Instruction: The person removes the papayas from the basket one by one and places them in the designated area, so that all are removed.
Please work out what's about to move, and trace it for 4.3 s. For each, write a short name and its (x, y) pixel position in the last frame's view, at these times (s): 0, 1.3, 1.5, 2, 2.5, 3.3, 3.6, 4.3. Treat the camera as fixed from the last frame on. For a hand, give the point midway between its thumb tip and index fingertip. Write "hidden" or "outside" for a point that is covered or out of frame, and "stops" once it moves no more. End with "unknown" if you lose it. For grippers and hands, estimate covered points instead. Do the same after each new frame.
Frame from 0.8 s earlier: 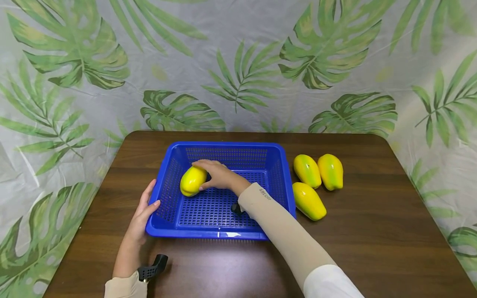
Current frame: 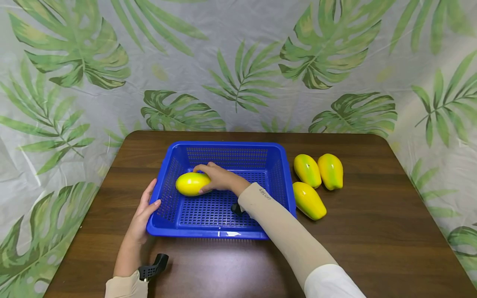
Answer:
yellow-green papaya: (193, 184) (197, 171) (197, 168) (198, 162) (212, 152) (246, 152) (260, 157) (295, 169)
right hand: (200, 182) (202, 169) (203, 166) (204, 160) (218, 151) (253, 152) (266, 156) (300, 168)

